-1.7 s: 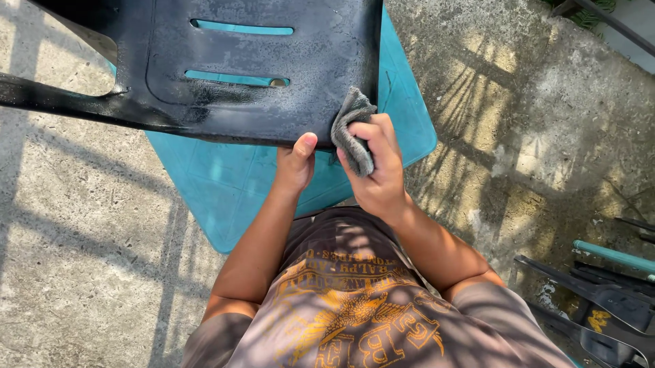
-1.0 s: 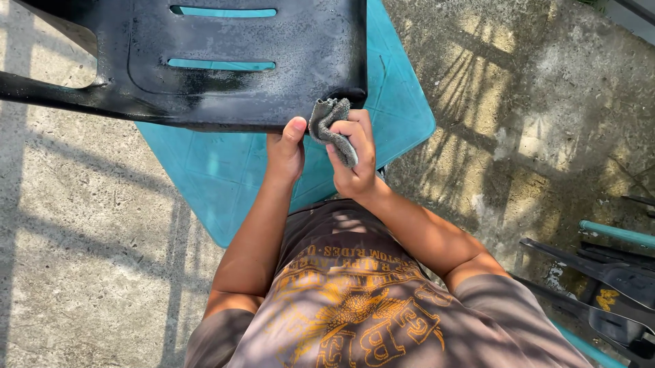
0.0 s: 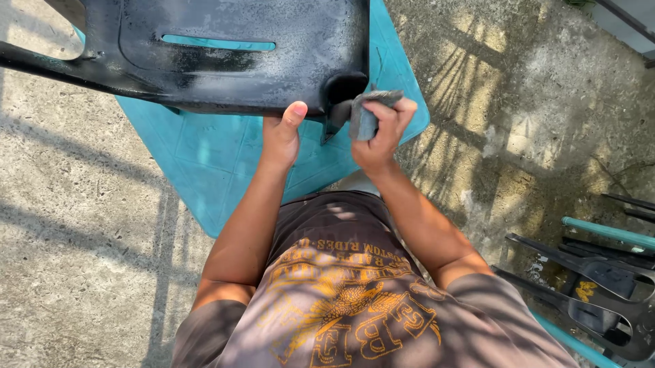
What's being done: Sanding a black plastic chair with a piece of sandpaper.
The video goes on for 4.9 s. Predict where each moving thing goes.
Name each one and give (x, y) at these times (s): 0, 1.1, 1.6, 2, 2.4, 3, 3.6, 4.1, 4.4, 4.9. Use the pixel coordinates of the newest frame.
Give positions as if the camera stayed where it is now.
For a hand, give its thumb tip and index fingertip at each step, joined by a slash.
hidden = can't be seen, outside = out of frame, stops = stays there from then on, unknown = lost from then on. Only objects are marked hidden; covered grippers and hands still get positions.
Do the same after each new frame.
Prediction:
black plastic chair: (189, 41) (190, 50) (186, 46) (188, 40) (189, 36) (418, 58) stops
gray piece of sandpaper: (368, 112) (330, 136) (332, 114) (329, 132) (329, 123) (358, 148) (384, 149) (393, 141) (401, 150) (394, 155)
left hand: (299, 107)/(288, 75) (294, 102)/(287, 73) (288, 102)/(282, 73) (294, 85)/(289, 79) (291, 88)/(291, 74) (375, 162)/(339, 114) (384, 173)/(369, 165) (387, 162)/(382, 155) (391, 158)/(386, 153) (385, 161)/(374, 144)
right hand: (357, 112)/(367, 103) (335, 138)/(332, 124) (328, 113)/(329, 104) (329, 133)/(328, 122) (334, 108)/(332, 102) (357, 132)/(353, 130) (411, 123)/(405, 134) (387, 140)/(380, 129) (403, 146)/(393, 140) (398, 147)/(386, 145)

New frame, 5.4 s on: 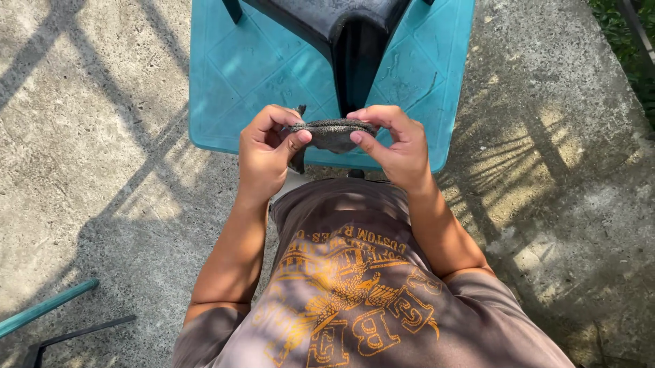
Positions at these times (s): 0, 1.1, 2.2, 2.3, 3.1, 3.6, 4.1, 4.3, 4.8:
black plastic chair: (338, 18) outside (262, 33) (261, 32) (272, 31) (262, 30) (245, 26) (244, 26) (248, 21)
gray piece of sandpaper: (330, 135) (359, 79) (408, 65) (387, 67) (422, 44) (399, 48) (389, 60) (390, 62) (394, 52)
left hand: (309, 133)/(297, 127) (265, 13)/(288, 5) (319, 107)/(330, 73) (318, 106)/(328, 75) (347, 101)/(370, 107) (256, 93)/(222, 57) (266, 94)/(293, 75) (284, 96)/(310, 80) (276, 85)/(305, 66)
right hand: (352, 136)/(359, 111) (347, 78)/(351, 69) (378, 77)/(397, 60) (357, 91)/(373, 71) (404, 53)/(415, 36) (389, 51)/(394, 37) (388, 55)/(392, 42) (380, 66)/(387, 51) (385, 54)/(392, 40)

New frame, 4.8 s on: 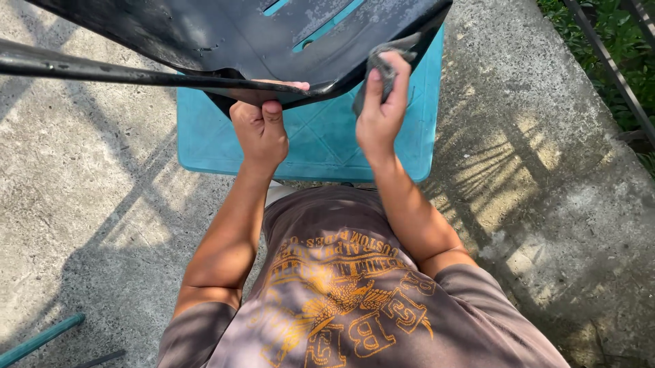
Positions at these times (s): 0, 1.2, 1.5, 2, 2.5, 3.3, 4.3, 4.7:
black plastic chair: (251, 43) (275, 24) (278, 29) (277, 29) (274, 30) (269, 10) (250, 28) (249, 27)
gray piece of sandpaper: (383, 70) (366, 74) (382, 62) (363, 73) (329, 91) (330, 80) (335, 69) (324, 60)
left hand: (275, 103)/(300, 85) (337, 78)/(328, 89) (338, 86)/(324, 93) (337, 95)/(329, 80) (286, 131)/(276, 110) (212, 41)/(239, 15) (275, 77)/(288, 57) (274, 67)/(290, 54)
right hand: (374, 71)/(380, 58) (363, 68)/(367, 59) (379, 54)/(379, 45) (362, 58)/(367, 49) (324, 84)/(334, 76) (328, 66)/(342, 62) (331, 55)/(344, 45) (323, 62)/(327, 42)

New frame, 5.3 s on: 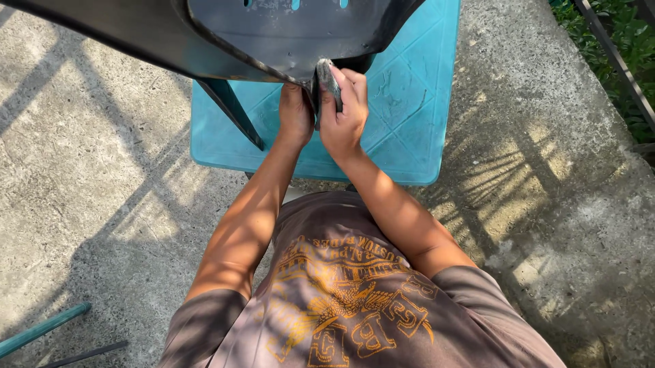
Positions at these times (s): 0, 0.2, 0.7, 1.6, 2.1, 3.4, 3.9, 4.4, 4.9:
black plastic chair: (271, 36) (272, 37) (280, 33) (282, 51) (285, 51) (283, 47) (269, 46) (280, 41) (297, 25)
gray piece of sandpaper: (327, 84) (330, 99) (326, 89) (333, 130) (347, 146) (340, 141) (343, 61) (340, 152) (328, 150)
left hand: (290, 77)/(314, 68) (291, 76)/(313, 68) (295, 75)/(317, 71) (298, 76)/(315, 76) (298, 74)/(313, 77) (295, 73)/(315, 75) (297, 78)/(312, 72) (297, 84)/(312, 90) (314, 84)/(326, 87)
right hand: (325, 86)/(331, 67) (325, 92)/(328, 84) (318, 84)/(322, 74) (332, 140)/(327, 132) (344, 160)/(334, 152) (342, 141)/(340, 132) (345, 75)/(346, 59) (341, 161)/(337, 151) (344, 137)/(342, 134)

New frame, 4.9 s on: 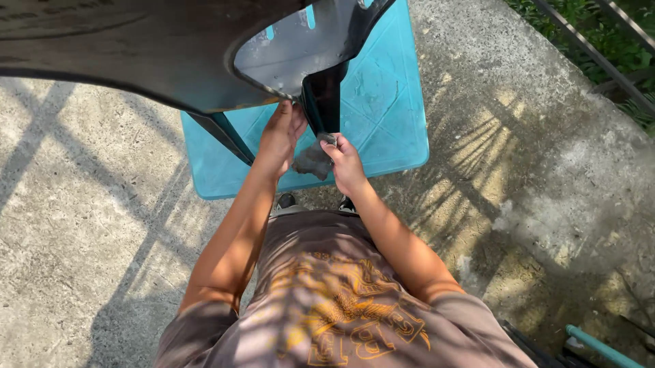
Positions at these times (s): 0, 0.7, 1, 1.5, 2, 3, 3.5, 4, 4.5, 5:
black plastic chair: (256, 51) (239, 32) (242, 40) (244, 17) (324, 41) (337, 26) (337, 34) (351, 25) (339, 16) (340, 8)
gray piece of sandpaper: (315, 157) (320, 153) (343, 135) (342, 97) (352, 98) (371, 102) (355, 140) (372, 126) (364, 82) (349, 133)
left hand: (286, 100)/(297, 100) (249, 86)/(279, 49) (272, 102)/(324, 78) (293, 91)/(354, 62) (332, 88)/(363, 59) (379, 80)/(389, 60) (341, 129)/(353, 118) (332, 109)/(299, 64) (340, 70)/(294, 4) (349, 67)/(317, 18)
right hand: (326, 141)/(324, 139) (348, 142)/(332, 133) (360, 138)/(357, 127) (354, 89)/(349, 85) (384, 98)/(375, 83) (379, 98)/(377, 87) (368, 122)/(365, 117) (362, 129)/(367, 115) (351, 96)/(352, 81) (352, 125)/(358, 126)

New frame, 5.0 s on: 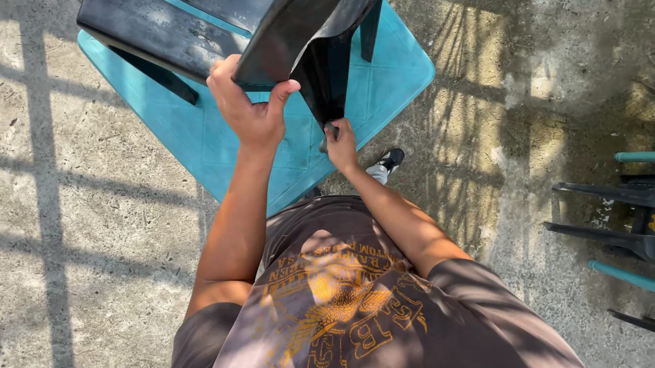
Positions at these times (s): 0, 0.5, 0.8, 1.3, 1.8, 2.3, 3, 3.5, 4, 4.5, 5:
black plastic chair: (261, 36) (260, 38) (256, 38) (260, 29) (293, 23) (248, 50) (236, 61) (238, 56) stops
gray piece of sandpaper: (329, 136) (312, 88) (340, 135) (293, 123) (336, 135) (331, 136) (300, 96) stops
left hand: (302, 85)/(246, 58) (260, 82)/(249, 53) (236, 100)/(247, 69) (211, 50)/(219, 15) (262, 45)/(231, 17) (272, 90)/(235, 74) (282, 99)/(276, 113) (285, 106)/(279, 111) stops
right hand: (327, 127)/(333, 124) (306, 94)/(309, 84) (337, 130)/(340, 129) (274, 86)/(282, 54) (366, 81)/(353, 74) (326, 92)/(321, 106) (291, 107)/(286, 90) (289, 111)/(287, 106) (281, 105)/(291, 111) (278, 98)/(291, 109) (281, 97)/(293, 106)

